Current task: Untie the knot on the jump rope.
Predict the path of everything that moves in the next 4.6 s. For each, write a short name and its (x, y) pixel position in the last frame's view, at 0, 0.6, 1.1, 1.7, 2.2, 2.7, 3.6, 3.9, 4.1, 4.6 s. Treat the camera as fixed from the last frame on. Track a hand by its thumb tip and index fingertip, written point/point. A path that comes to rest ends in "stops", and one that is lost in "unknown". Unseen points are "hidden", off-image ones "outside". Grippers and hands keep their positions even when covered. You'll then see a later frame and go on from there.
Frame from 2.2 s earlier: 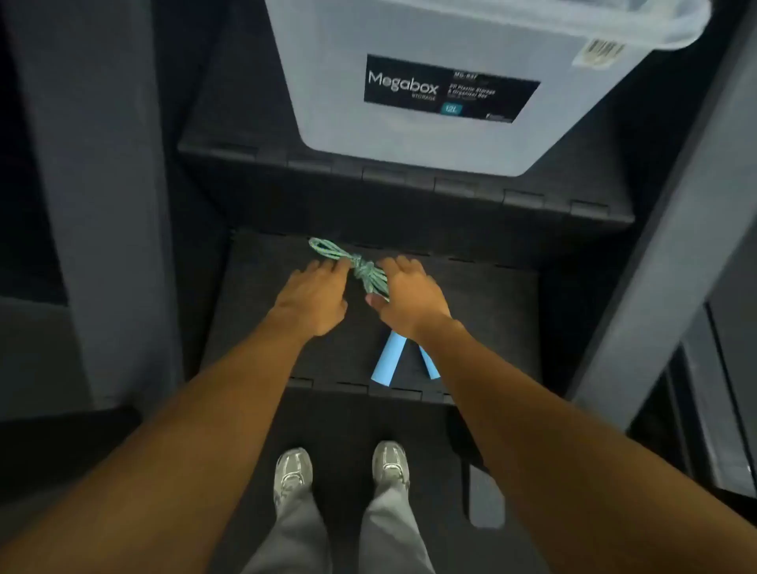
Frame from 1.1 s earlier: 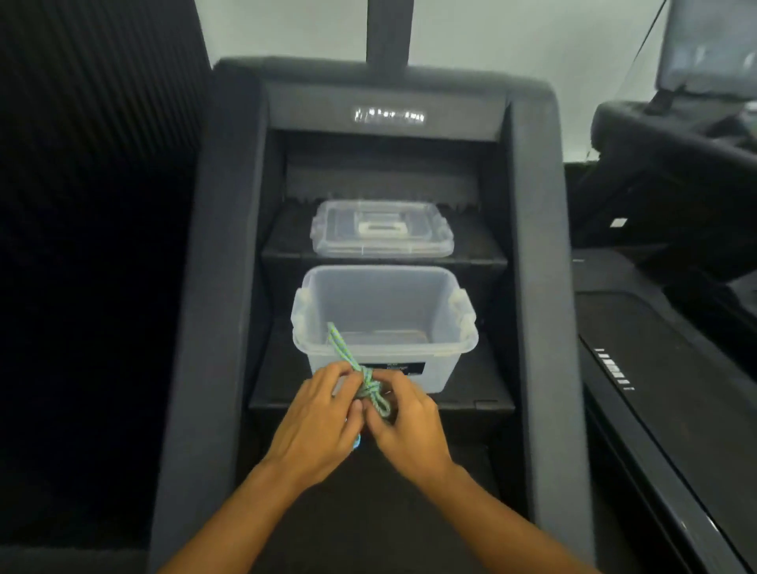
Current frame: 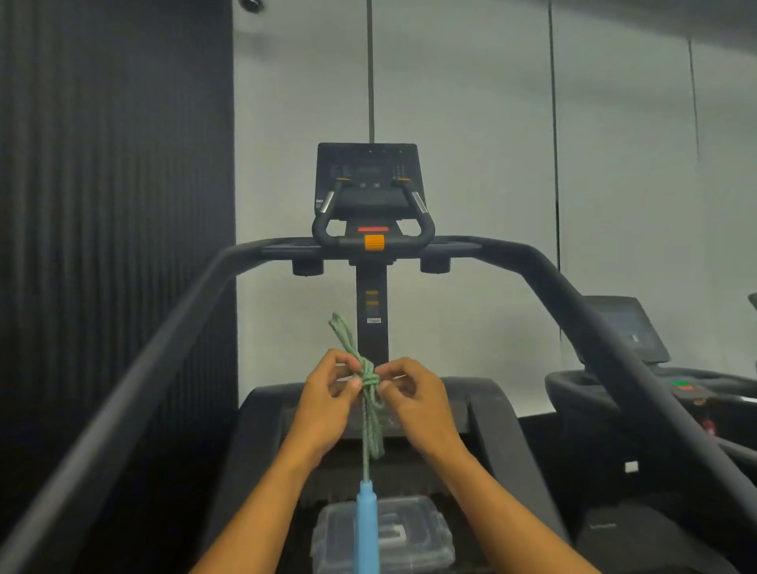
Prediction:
green jump rope with blue handles: (370, 391) (375, 393) (380, 392) (382, 412) (386, 393) (385, 406) (380, 405) (377, 398) stops
left hand: (355, 383)/(362, 374) (369, 382)/(374, 363) (368, 377)/(368, 362) (377, 394)/(376, 379) (383, 380)/(377, 365) (381, 385)/(373, 376) (378, 382)/(368, 377) (376, 378)/(369, 371) (379, 372)/(371, 363) (378, 377)/(367, 368)
right hand: (384, 387)/(377, 378) (386, 369)/(375, 361) (385, 358)/(374, 351) (387, 373)/(391, 363) (395, 359)/(398, 358) (385, 371)/(389, 368) (394, 389)/(383, 370) (387, 366)/(389, 364) (388, 355)/(391, 353) (388, 355)/(380, 350)

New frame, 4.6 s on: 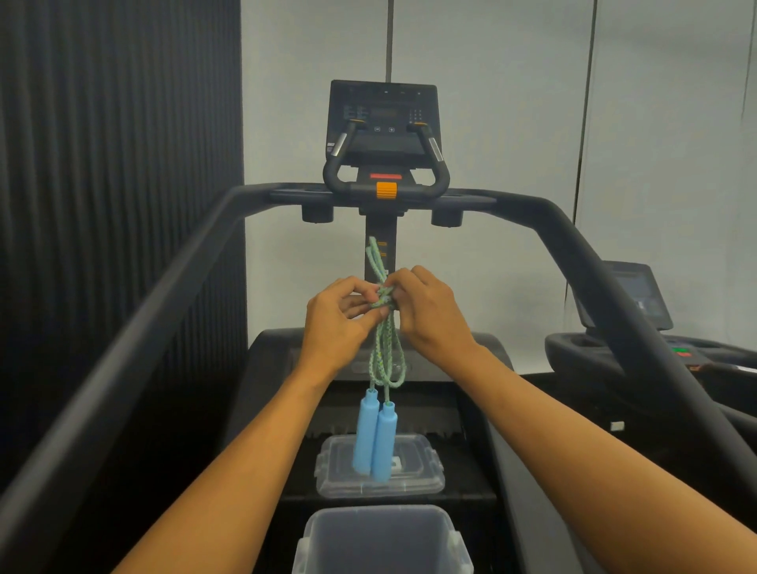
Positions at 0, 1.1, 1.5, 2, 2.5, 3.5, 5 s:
green jump rope with blue handles: (384, 328) (385, 309) (378, 305) (366, 302) (369, 303) (383, 313) (382, 313)
left hand: (387, 313)/(376, 304) (378, 288)/(374, 273) (386, 286)/(381, 270) (356, 279)/(371, 271) (364, 285)/(381, 274) (393, 300)/(370, 264) (379, 294)/(368, 274)
right hand: (397, 293)/(389, 289) (415, 282)/(414, 275) (411, 282)/(407, 274) (435, 272)/(431, 261) (398, 273)/(394, 264) (402, 265)/(385, 275) (388, 303)/(402, 274)

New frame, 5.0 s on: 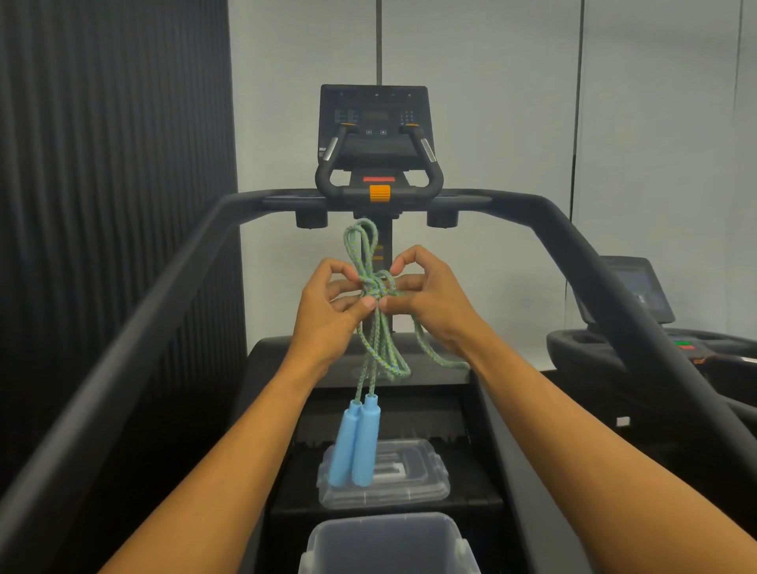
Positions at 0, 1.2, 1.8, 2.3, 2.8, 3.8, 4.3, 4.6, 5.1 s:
green jump rope with blue handles: (376, 320) (386, 328) (382, 325) (380, 325) (377, 327) (376, 323) (395, 313) (402, 313) (382, 331)
left hand: (372, 300)/(360, 280) (378, 299)/(376, 295) (371, 296)/(373, 299) (364, 294)/(370, 294) (355, 291)/(364, 299) (337, 278)/(353, 285) (281, 250)/(325, 286) (334, 306)/(325, 331) (395, 385)/(381, 363)
right hand: (382, 309)/(396, 279) (387, 303)/(387, 288) (385, 301)/(389, 288) (395, 299)/(391, 290) (395, 299)/(390, 290) (386, 298)/(378, 300) (399, 293)/(394, 293) (405, 289)/(399, 286) (403, 282)/(397, 271)

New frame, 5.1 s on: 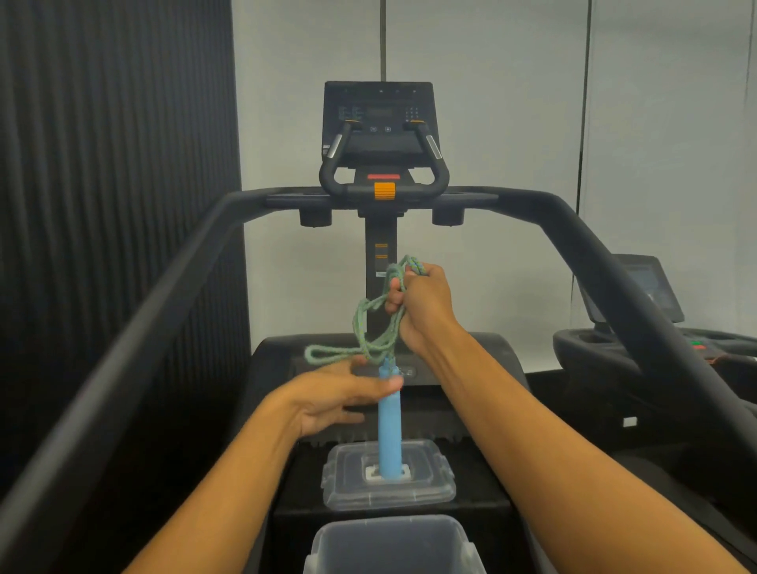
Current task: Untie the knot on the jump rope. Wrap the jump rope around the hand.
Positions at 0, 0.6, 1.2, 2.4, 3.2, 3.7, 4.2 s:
green jump rope with blue handles: (388, 331) (389, 325) (371, 368) (363, 365) (346, 373) (356, 362) (345, 318)
left hand: (402, 387)/(387, 364) (385, 354)/(394, 371) (347, 298)/(345, 320) (357, 306)/(375, 330) (355, 275)/(357, 309) (364, 280)/(367, 311) (361, 253)/(369, 281)
right hand: (410, 281)/(404, 270) (419, 263)/(410, 261) (447, 395)/(448, 395) (346, 321)/(357, 320) (407, 498)/(406, 496) (407, 473)/(397, 472) (362, 282)/(352, 294)

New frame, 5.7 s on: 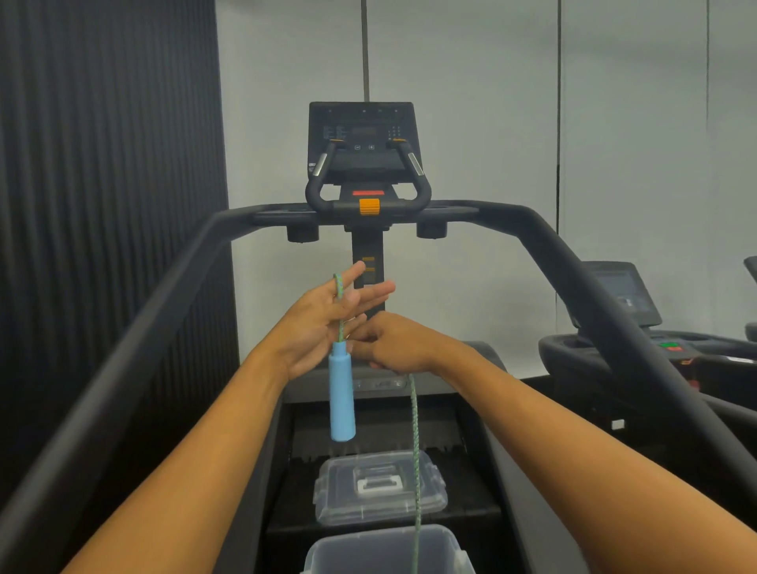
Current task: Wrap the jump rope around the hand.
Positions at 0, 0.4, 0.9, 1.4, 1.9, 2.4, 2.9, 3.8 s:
green jump rope with blue handles: (341, 346) (339, 358) (351, 362) (353, 333) (346, 323) (349, 350) (352, 348) (342, 322)
left hand: (361, 292)/(367, 267) (348, 312)/(374, 318) (373, 333)/(393, 346) (379, 333)/(402, 309) (368, 343)/(384, 288) (364, 377)/(387, 327) (373, 381)/(401, 331) (354, 356)/(379, 279)
right hand: (345, 343)/(364, 362) (350, 327)/(358, 340) (352, 294)/(356, 303) (368, 322)/(352, 328) (353, 358)/(354, 380) (367, 333)/(372, 352) (353, 288)/(361, 303) (344, 364)/(342, 387)

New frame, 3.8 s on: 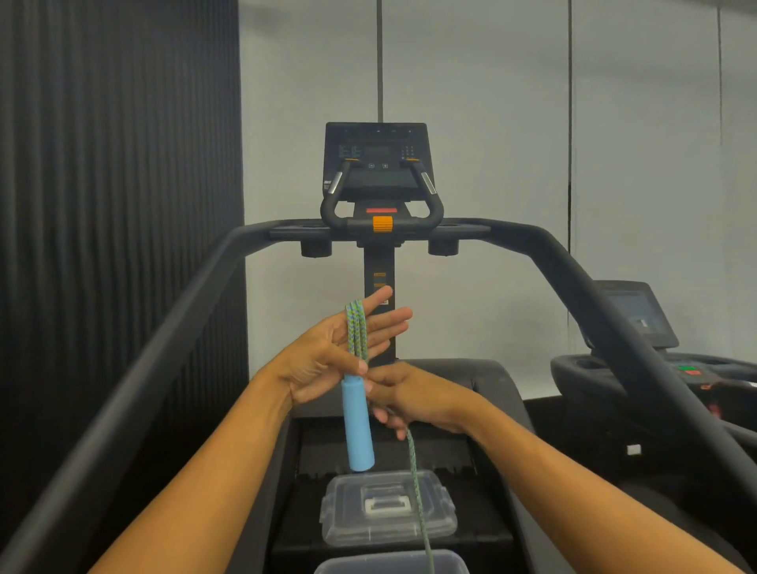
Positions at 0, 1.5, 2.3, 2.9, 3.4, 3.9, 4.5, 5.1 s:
green jump rope with blue handles: (357, 341) (365, 340) (354, 341) (369, 345) (364, 350) (347, 343) (357, 357) (355, 355)
left hand: (369, 375)/(395, 299) (377, 380)/(415, 310) (362, 379)/(394, 317) (385, 384)/(409, 329) (393, 332)/(420, 314) (360, 333)/(384, 297) (331, 286)/(393, 327) (318, 272)/(406, 333)
right hand: (358, 383)/(356, 406) (387, 319)/(369, 332) (359, 358)/(374, 370) (377, 295)/(382, 301) (380, 310)/(365, 327) (359, 396)/(363, 407) (356, 326)/(374, 334) (363, 295)/(372, 319)

